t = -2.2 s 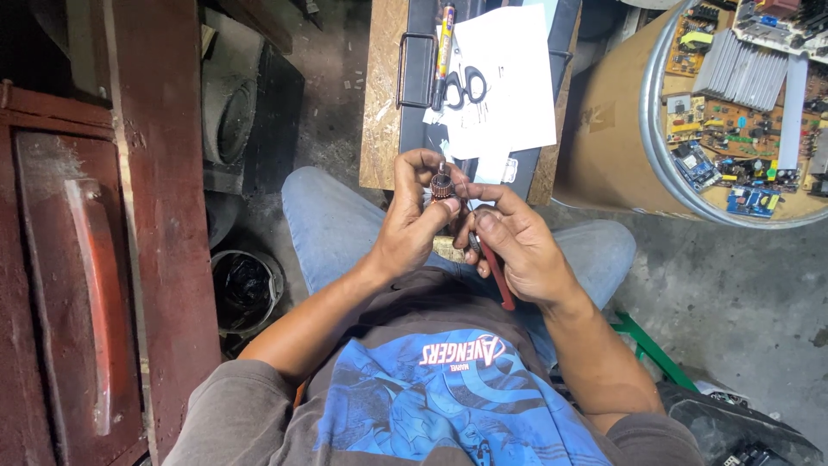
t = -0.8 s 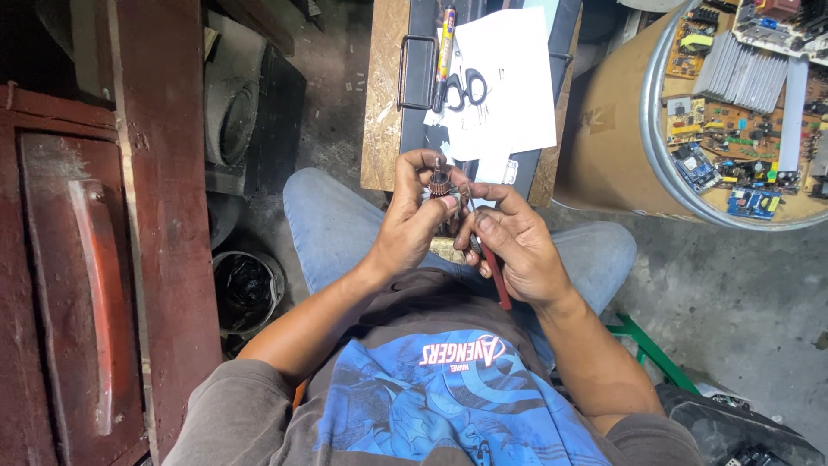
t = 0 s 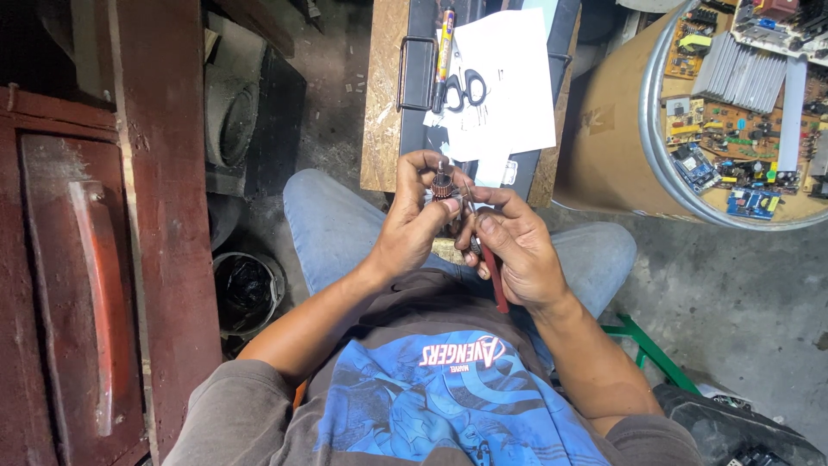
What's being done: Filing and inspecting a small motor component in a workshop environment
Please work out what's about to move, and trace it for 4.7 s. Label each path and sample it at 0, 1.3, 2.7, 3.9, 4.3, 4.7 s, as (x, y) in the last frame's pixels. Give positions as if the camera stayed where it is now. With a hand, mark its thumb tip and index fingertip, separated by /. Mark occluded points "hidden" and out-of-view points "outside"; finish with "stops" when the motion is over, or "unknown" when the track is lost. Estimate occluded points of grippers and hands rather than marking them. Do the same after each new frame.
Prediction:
small motor armature with copper windings: (442, 194) (438, 198) (439, 196) (445, 215) (447, 220) (447, 222)
red utility knife: (492, 265) (496, 269) (498, 272) (483, 230) (473, 228) (474, 228)
left hand: (455, 206)/(443, 164) (456, 208)/(440, 171) (458, 209)/(441, 170) (454, 205)/(457, 171) (452, 211)/(464, 185) (450, 213)/(470, 188)

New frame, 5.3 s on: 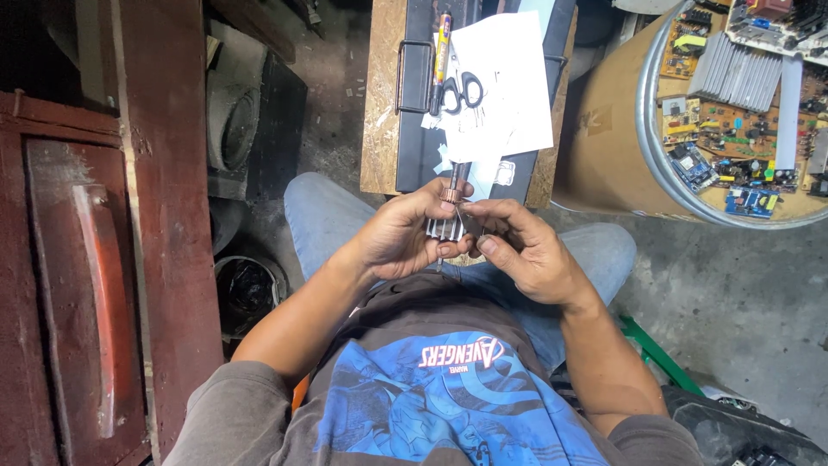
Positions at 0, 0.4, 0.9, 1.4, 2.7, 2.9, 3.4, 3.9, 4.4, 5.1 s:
small motor armature with copper windings: (446, 224) (447, 225) (446, 221) (434, 203) (440, 205) (441, 205) (437, 203) (424, 189) (432, 207) (446, 223)
red utility knife: (474, 229) (475, 231) (493, 247) (502, 276) (497, 280) (497, 279) (504, 274) (550, 205) (516, 108) (515, 131)
left hand: (448, 213)/(469, 193) (448, 217)/(472, 195) (450, 216)/(467, 183) (450, 211)/(434, 172) (451, 213)/(440, 180) (454, 212)/(441, 180) (451, 209)/(437, 179) (435, 191)/(418, 159) (437, 202)/(438, 170) (447, 218)/(468, 185)
right hand: (480, 240)/(468, 207) (483, 238)/(470, 207) (496, 236)/(480, 207) (490, 233)/(466, 208) (487, 226)/(468, 203) (482, 228)/(467, 204) (494, 218)/(476, 194) (548, 142)/(562, 130) (504, 116)/(527, 90) (484, 212)/(486, 180)

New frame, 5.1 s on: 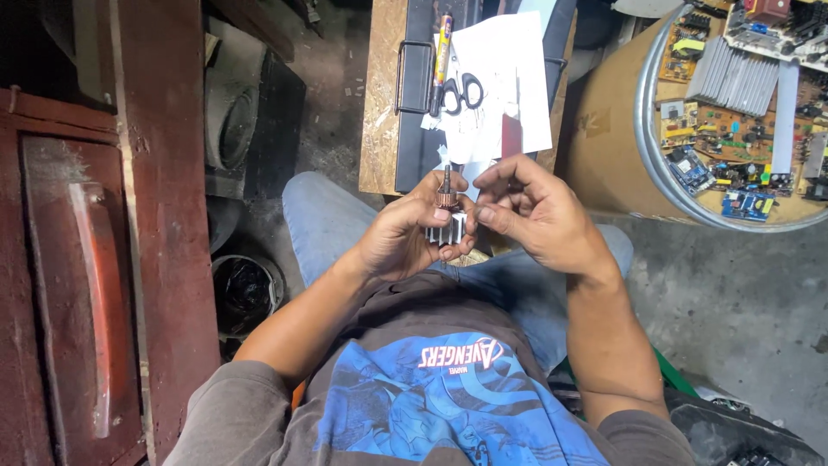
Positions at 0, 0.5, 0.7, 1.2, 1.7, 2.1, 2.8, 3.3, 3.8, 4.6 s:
small motor armature with copper windings: (445, 224) (452, 226) (454, 225) (457, 218) (457, 217) (459, 216) stops
left hand: (446, 219)/(467, 186) (459, 238)/(466, 196) (459, 234)/(468, 198) (445, 211)/(467, 190) (440, 206)/(472, 190) (441, 203)/(474, 194) (446, 202)/(476, 196) (448, 203)/(478, 191) (444, 197)/(477, 194) (448, 197)/(484, 196)
right hand: (483, 213)/(485, 181) (481, 200)/(485, 196) (481, 197)/(486, 196) (480, 199)/(482, 198) (482, 198)/(485, 197) (491, 194)/(492, 193) (493, 188)/(494, 188) (496, 186)/(497, 187) (498, 186)/(500, 187) (498, 177)/(501, 178)

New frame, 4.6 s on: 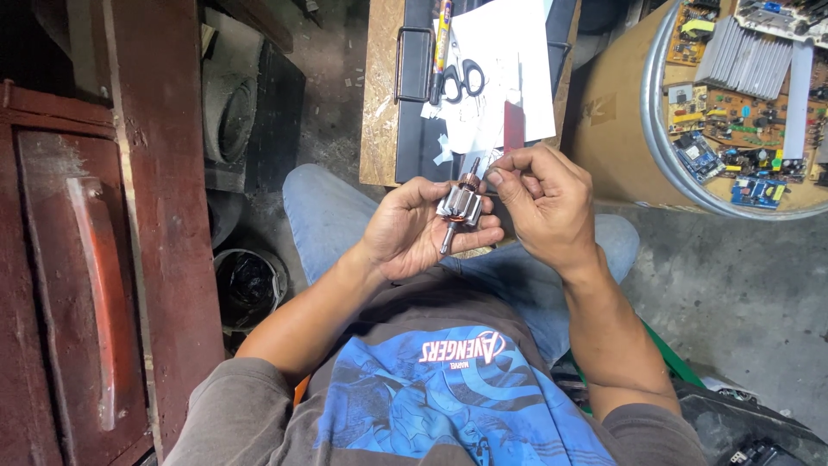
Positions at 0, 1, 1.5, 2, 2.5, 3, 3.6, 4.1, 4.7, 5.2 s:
left hand: (445, 189)/(482, 188) (445, 190)/(487, 191) (447, 192)/(481, 187) (451, 192)/(472, 179) (457, 199)/(474, 184) (454, 190)/(474, 182) (458, 198)/(470, 183) (466, 203)/(473, 183) (470, 217)/(476, 179) (473, 215)/(482, 185)

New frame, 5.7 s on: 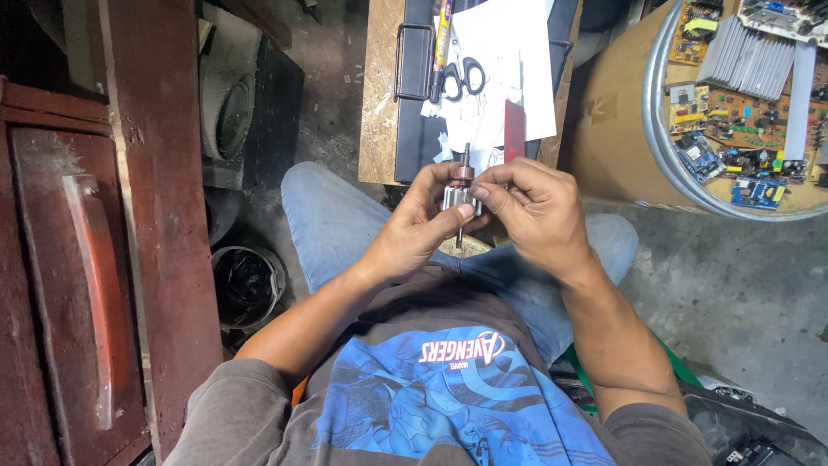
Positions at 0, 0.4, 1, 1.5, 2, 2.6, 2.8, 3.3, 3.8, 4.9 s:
left hand: (470, 208)/(467, 170) (462, 209)/(452, 163) (465, 211)/(453, 161) (465, 215)/(462, 165) (456, 210)/(470, 170) (445, 201)/(474, 173) (446, 201)/(474, 172) (444, 197)/(478, 172) (449, 198)/(474, 170) (441, 201)/(470, 164)
right hand: (480, 181)/(480, 189) (474, 201)/(469, 190) (496, 194)/(477, 182) (500, 192)/(474, 187) (499, 191)/(480, 188) (502, 190)/(486, 185) (500, 189)/(486, 184) (503, 189)/(491, 183) (499, 187)/(500, 182) (495, 199)/(494, 193)

